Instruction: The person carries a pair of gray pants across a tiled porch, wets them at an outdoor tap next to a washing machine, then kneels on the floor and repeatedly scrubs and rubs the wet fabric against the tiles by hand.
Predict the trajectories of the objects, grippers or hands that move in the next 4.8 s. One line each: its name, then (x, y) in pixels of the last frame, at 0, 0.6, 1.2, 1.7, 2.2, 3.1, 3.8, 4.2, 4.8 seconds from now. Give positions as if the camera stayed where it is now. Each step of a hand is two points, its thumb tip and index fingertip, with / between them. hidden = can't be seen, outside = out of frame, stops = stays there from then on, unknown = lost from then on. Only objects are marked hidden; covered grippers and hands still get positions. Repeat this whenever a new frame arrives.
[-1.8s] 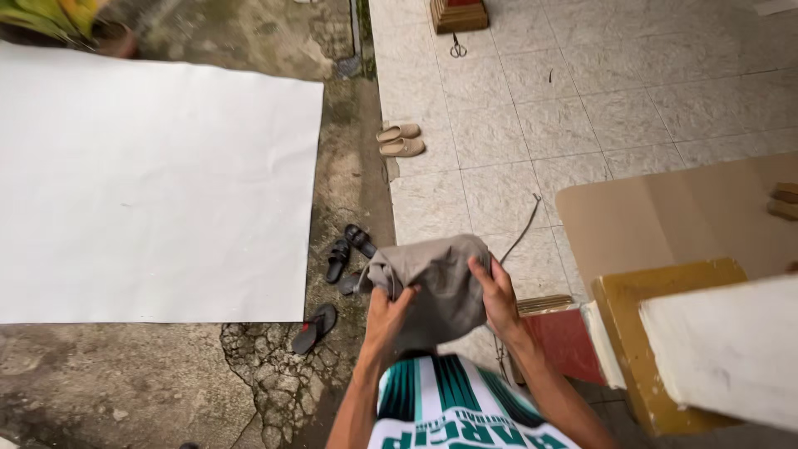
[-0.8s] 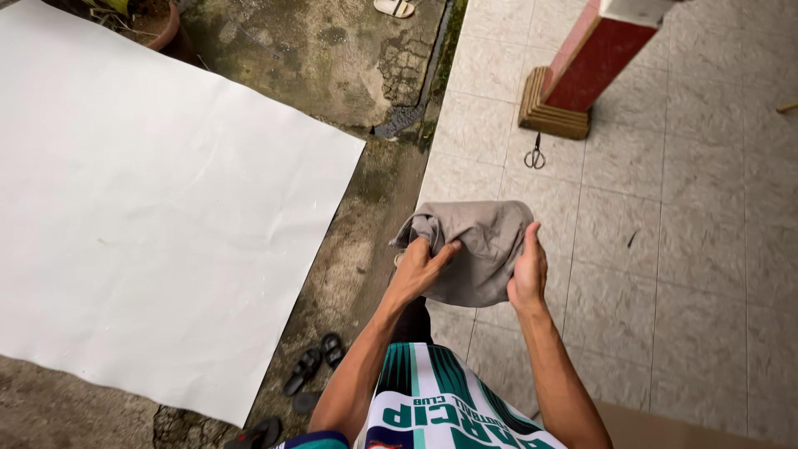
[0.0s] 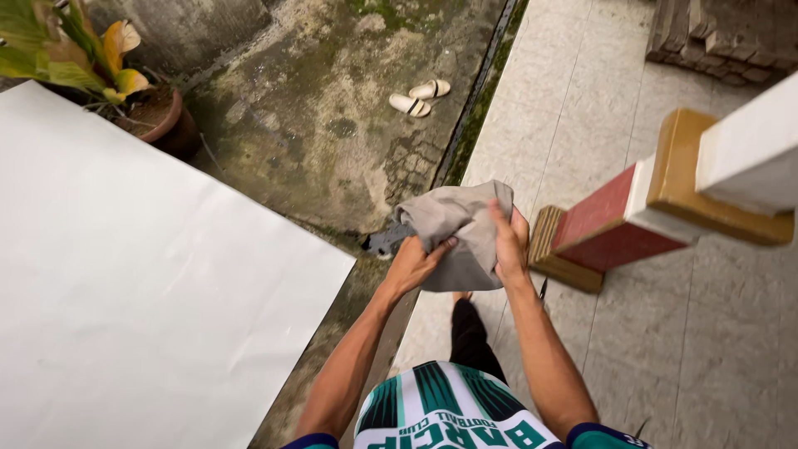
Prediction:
gray pants: (459, 233) (471, 110) (441, 67) (472, 86) (482, 27) outside outside outside outside
left hand: (451, 243)/(447, 232) (444, 104)/(430, 117) (480, 45)/(480, 44) (413, 84)/(436, 83) (470, 43)/(483, 43) outside outside outside outside
right hand: (499, 204)/(485, 197) (510, 78)/(503, 75) (476, 43)/(469, 46) (508, 58)/(498, 57) (501, 80)/(501, 63) (614, 1)/(590, 26) outside outside outside

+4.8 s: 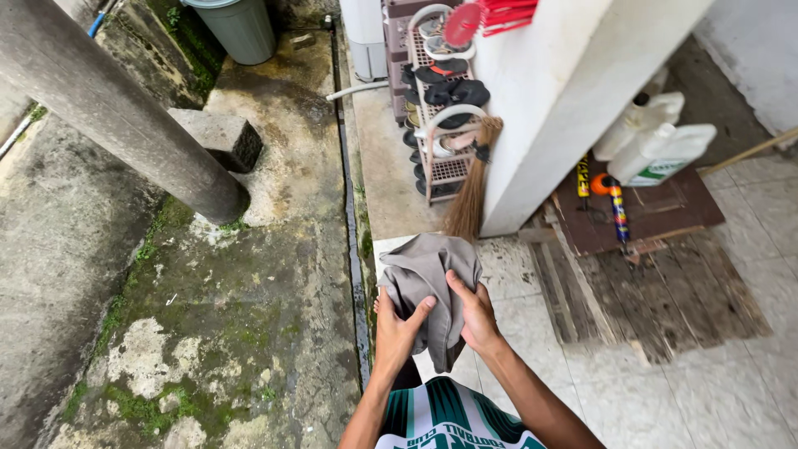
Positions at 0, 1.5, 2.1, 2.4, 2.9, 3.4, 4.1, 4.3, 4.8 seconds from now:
gray pants: (430, 284) (304, 9) outside outside outside outside outside outside outside
left hand: (433, 301)/(404, 276) (309, 16)/(296, 18) outside outside outside outside outside outside outside
right hand: (453, 273)/(441, 265) (323, 2)/(315, 11) outside outside outside outside outside outside outside

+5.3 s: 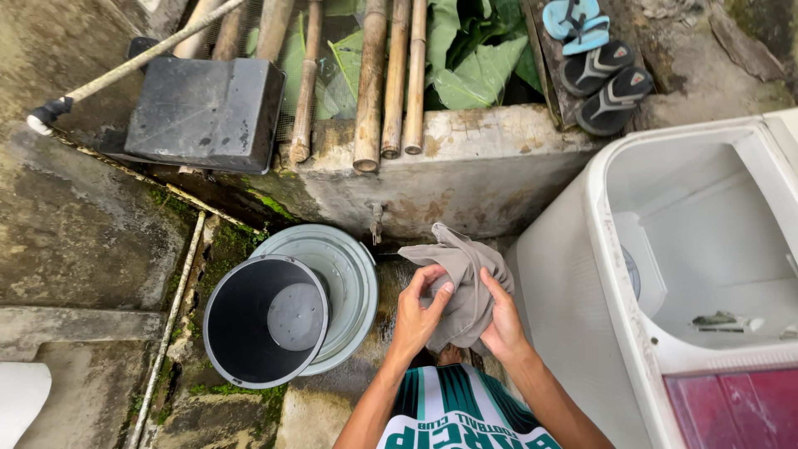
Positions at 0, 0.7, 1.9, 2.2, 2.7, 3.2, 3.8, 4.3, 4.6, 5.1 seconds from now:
gray pants: (461, 284) (413, 286) (390, 289) (389, 296) (404, 294) (422, 284) (445, 284) (451, 290) (425, 272) (404, 239)
left hand: (450, 287)/(444, 273) (401, 263)/(406, 269) (380, 287)/(387, 304) (377, 291)/(387, 308) (417, 305)/(415, 311) (421, 308)/(416, 279) (429, 316)/(439, 274) (431, 318)/(444, 282) (414, 294)/(417, 265) (387, 260)/(393, 228)
right hand: (486, 273)/(463, 267) (438, 248)/(414, 251) (361, 243)/(398, 218) (364, 240)/(396, 233) (411, 270)/(395, 282) (455, 291)/(434, 294) (483, 294)/(459, 291) (488, 304)/(470, 300) (462, 275)/(449, 278) (440, 235)/(423, 236)

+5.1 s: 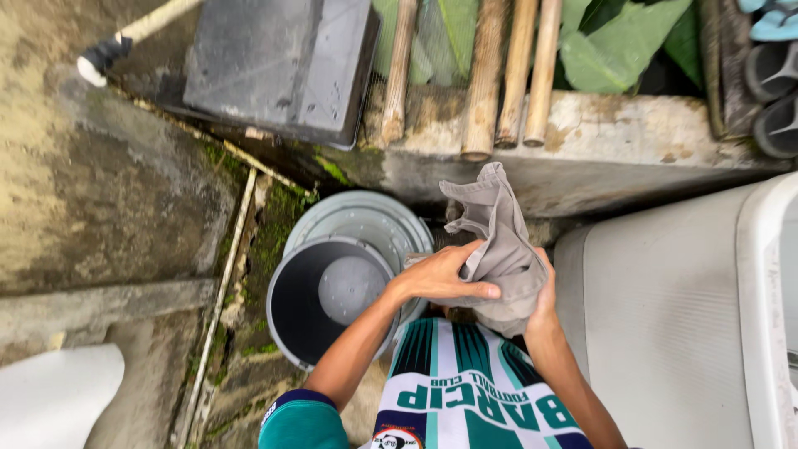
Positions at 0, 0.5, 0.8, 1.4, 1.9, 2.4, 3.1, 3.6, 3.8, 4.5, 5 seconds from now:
gray pants: (499, 253) (507, 257) (517, 266) (538, 316) outside outside outside outside outside outside outside
left hand: (497, 295)/(493, 245) outside outside (505, 319)/(505, 314) (513, 434)/(509, 431) outside outside outside outside outside outside
right hand: (533, 246)/(511, 243) (551, 259)/(528, 254) (562, 271)/(537, 265) (603, 353)/(588, 335) outside outside outside outside outside outside outside

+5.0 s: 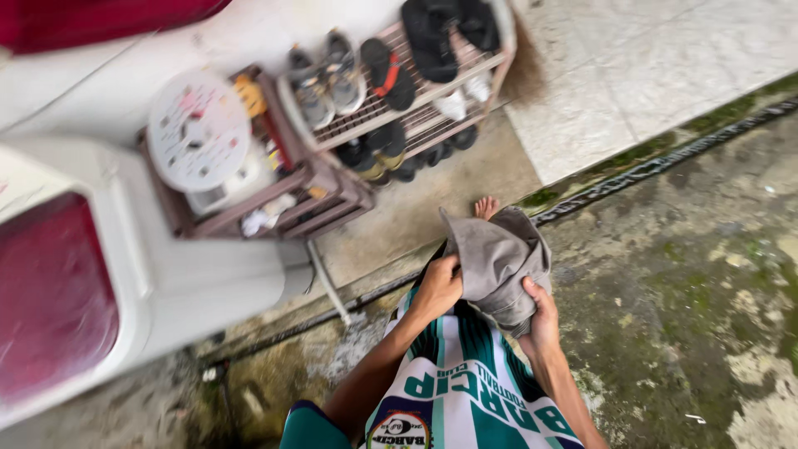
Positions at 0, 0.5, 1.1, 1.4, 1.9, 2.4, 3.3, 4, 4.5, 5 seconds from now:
gray pants: (501, 264) (550, 216) (593, 134) (641, 82) (678, 59) outside outside outside stops
left hand: (470, 270)/(472, 263) (583, 121)/(584, 118) outside outside outside outside outside outside outside outside
right hand: (530, 281)/(516, 269) (640, 141)/(613, 146) outside outside outside outside outside outside outside outside

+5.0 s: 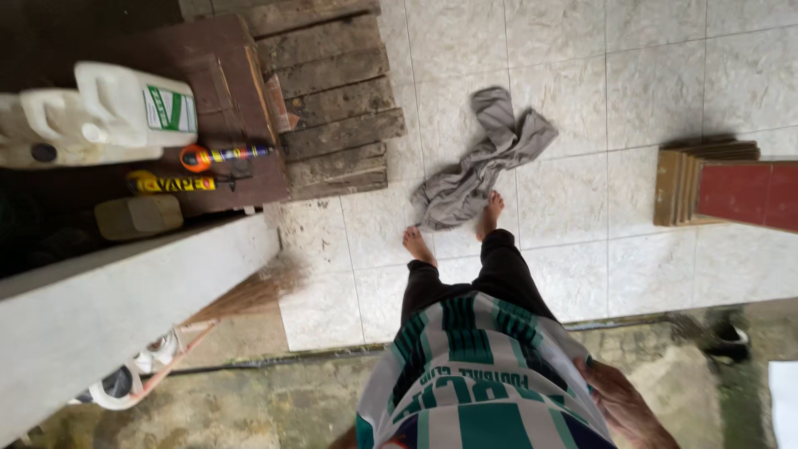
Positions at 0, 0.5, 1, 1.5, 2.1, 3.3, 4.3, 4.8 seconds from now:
gray pants: (481, 162) (481, 162) (481, 162) (484, 156) (452, 193) (536, 181) (458, 184) (528, 154)
left hand: (397, 429)/(400, 425) (441, 315)/(446, 310) (479, 177)/(474, 172) (474, 176)/(470, 137) (440, 136)/(431, 119) (468, 152)/(454, 117) (463, 127)/(459, 125) (493, 157)/(501, 151)
right hand: (576, 353)/(555, 360) (476, 266)/(496, 234) (518, 145)/(540, 142) (475, 121)/(514, 111) (448, 176)/(447, 166) (574, 125)/(585, 113) (504, 174)/(501, 158) (552, 126)/(570, 114)

